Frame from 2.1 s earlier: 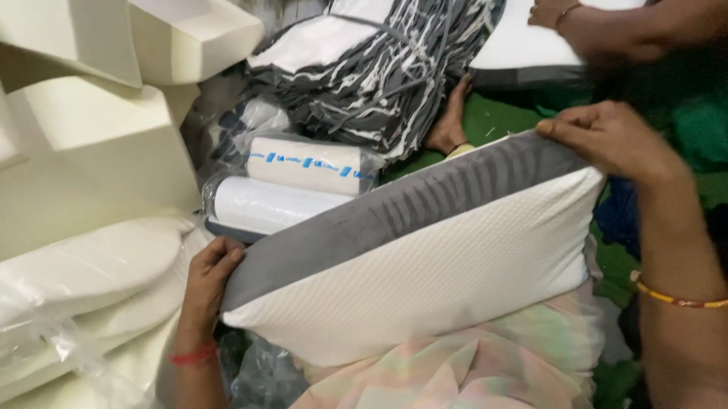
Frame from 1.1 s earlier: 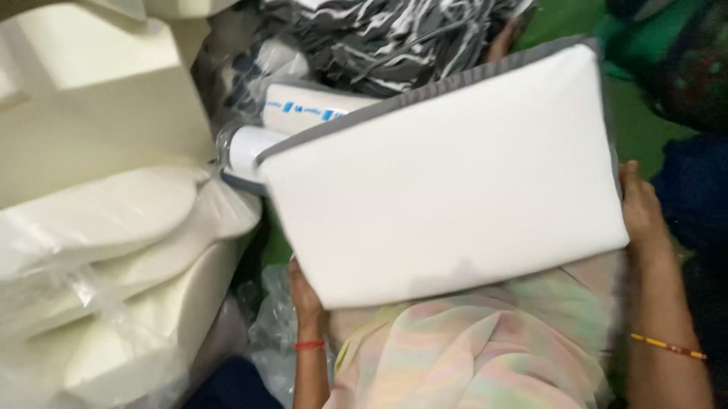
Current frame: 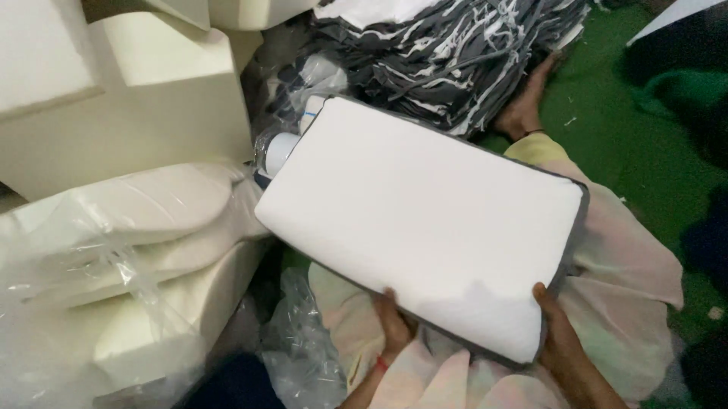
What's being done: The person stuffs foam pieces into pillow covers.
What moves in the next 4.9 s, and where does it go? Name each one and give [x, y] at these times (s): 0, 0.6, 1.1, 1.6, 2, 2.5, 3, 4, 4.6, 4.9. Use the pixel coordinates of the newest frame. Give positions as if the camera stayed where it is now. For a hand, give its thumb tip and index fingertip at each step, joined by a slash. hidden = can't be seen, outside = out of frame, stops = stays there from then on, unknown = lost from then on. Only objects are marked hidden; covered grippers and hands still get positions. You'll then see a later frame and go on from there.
white pillow with grey side panels: [423, 225] [434, 217] [555, 33] hidden hidden hidden hidden hidden hidden hidden
left hand: [368, 302]/[367, 284] [364, 263]/[357, 227] [470, 226]/[444, 152] [381, 235]/[386, 228] [367, 233]/[376, 236] [360, 228]/[374, 235] [368, 220]/[379, 226] [365, 228]/[322, 221] [378, 235]/[383, 203] [418, 252]/[391, 216]
right hand: [536, 286]/[529, 297] [486, 314]/[501, 300] [543, 113]/[546, 95] [389, 201]/[390, 182] [508, 225]/[519, 205] unknown

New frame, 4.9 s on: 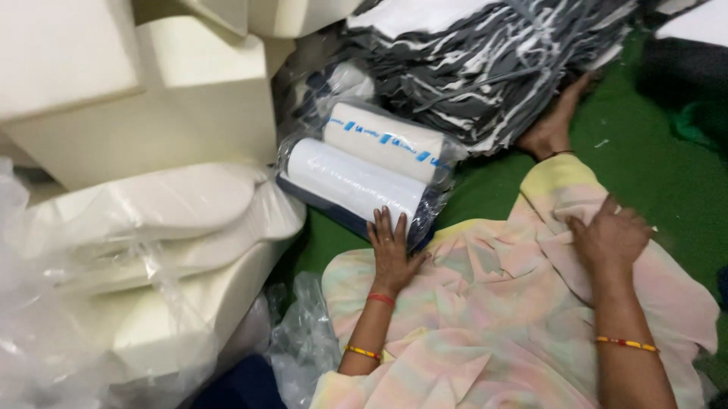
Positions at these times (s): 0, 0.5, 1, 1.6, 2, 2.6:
left hand: [429, 251]/[405, 214] [446, 274]/[445, 266] stops

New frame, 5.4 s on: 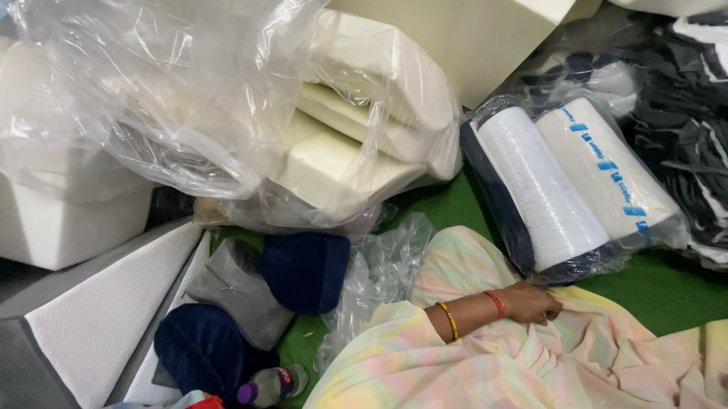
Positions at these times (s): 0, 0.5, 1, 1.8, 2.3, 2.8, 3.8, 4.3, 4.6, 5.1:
left hand: [545, 325]/[549, 318] [544, 325]/[549, 318] [536, 327]/[542, 319] [527, 334]/[530, 328] [527, 336]/[530, 330] [529, 339]/[534, 332] stops

